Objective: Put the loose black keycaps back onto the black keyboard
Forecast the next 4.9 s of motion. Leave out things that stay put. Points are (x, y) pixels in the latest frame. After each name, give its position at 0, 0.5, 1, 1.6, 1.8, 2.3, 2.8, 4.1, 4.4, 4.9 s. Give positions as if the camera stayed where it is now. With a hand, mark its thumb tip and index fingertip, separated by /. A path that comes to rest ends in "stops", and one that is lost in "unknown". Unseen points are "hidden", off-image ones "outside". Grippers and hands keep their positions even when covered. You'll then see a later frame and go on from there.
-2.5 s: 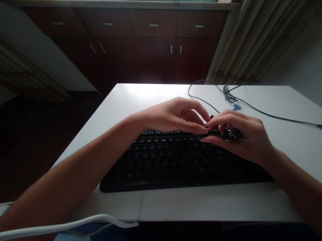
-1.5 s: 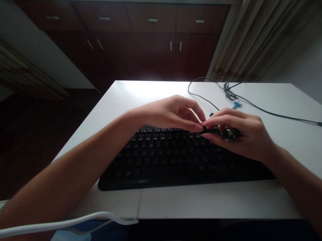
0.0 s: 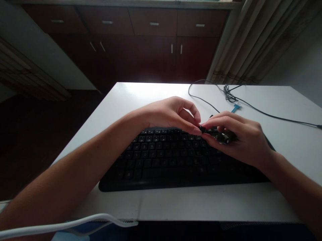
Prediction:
black keycap: (202, 129) (198, 160) (196, 160) (197, 161) (195, 160) hidden hidden hidden hidden hidden
black keycap: (212, 116) (212, 116) (212, 116) (212, 116) (212, 116) (212, 116) (212, 116) (212, 116) (213, 115) (206, 126)
black-handled screwdriver: (226, 137) (219, 159) (216, 157) (218, 159) (216, 158) (231, 144) hidden (233, 114) (226, 114) (225, 126)
left hand: (198, 134)/(199, 125) (183, 159)/(181, 146) (187, 189)/(192, 167) (197, 194)/(197, 164) (197, 193)/(198, 163) (198, 194)/(199, 163) (166, 177)/(172, 165) (183, 122)/(184, 116) (182, 121)/(183, 119) (182, 122)/(185, 121)
right hand: (207, 137)/(204, 129) (207, 166)/(202, 160) (205, 165)/(198, 160) (204, 165)/(201, 161) (201, 165)/(198, 160) (208, 154)/(218, 157) (218, 135)/(255, 184) (220, 116)/(215, 114) (214, 119)/(213, 117) (210, 131)/(205, 127)

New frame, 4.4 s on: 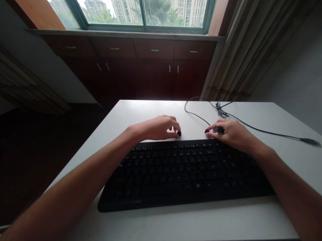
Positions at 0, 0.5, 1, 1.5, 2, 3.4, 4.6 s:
black keycap: (207, 131) (200, 142) (194, 166) (194, 165) (194, 162) (192, 167) (193, 168)
black-handled screwdriver: (219, 130) (217, 142) (212, 162) (212, 160) (211, 157) (213, 161) (214, 165)
left hand: (179, 137)/(180, 135) (179, 138)/(182, 137) (177, 139)/(178, 137) (175, 140)/(176, 136) (178, 139)/(180, 133) (184, 164)/(183, 168) (186, 166)/(182, 168)
right hand: (209, 134)/(208, 132) (205, 147)/(201, 142) (200, 171)/(195, 165) (198, 168)/(198, 168) (198, 164)/(198, 164) (202, 171)/(199, 167) (202, 174)/(196, 167)

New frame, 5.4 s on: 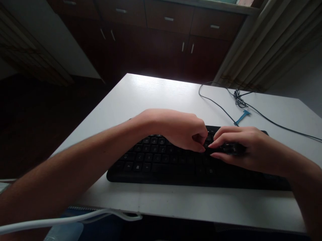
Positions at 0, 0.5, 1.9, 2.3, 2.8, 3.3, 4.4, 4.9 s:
black keycap: hidden hidden (189, 120) (189, 120) (190, 119) (209, 112) (286, 124) (272, 141)
black-handled screwdriver: (233, 149) (233, 152) (301, 135) (290, 128) (287, 112) (256, 118) outside (306, 146)
left hand: (201, 149)/(195, 150) (205, 149)/(192, 149) (187, 115)/(183, 114) (188, 116)/(187, 115) (188, 122)/(193, 123) (209, 118)/(212, 113) (225, 149)/(226, 148) (210, 158)/(218, 162)
right hand: (216, 158)/(214, 152) (216, 157)/(216, 155) (232, 124)/(248, 162) (250, 111)/(263, 157) (253, 102)/(265, 125) (229, 115)/(225, 110) (291, 127)/(278, 122) (279, 146)/(270, 141)

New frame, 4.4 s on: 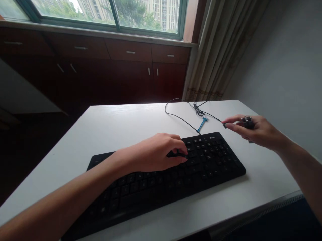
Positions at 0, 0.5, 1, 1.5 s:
black keycap: (225, 125) (223, 140) stops
black-handled screwdriver: (247, 123) (242, 138) (242, 140) (244, 140)
left hand: (185, 161)/(188, 158) (173, 173)/(181, 175) (160, 166)/(169, 165) (161, 167)/(169, 165)
right hand: (227, 127)/(223, 124) (228, 143)/(223, 139) stops

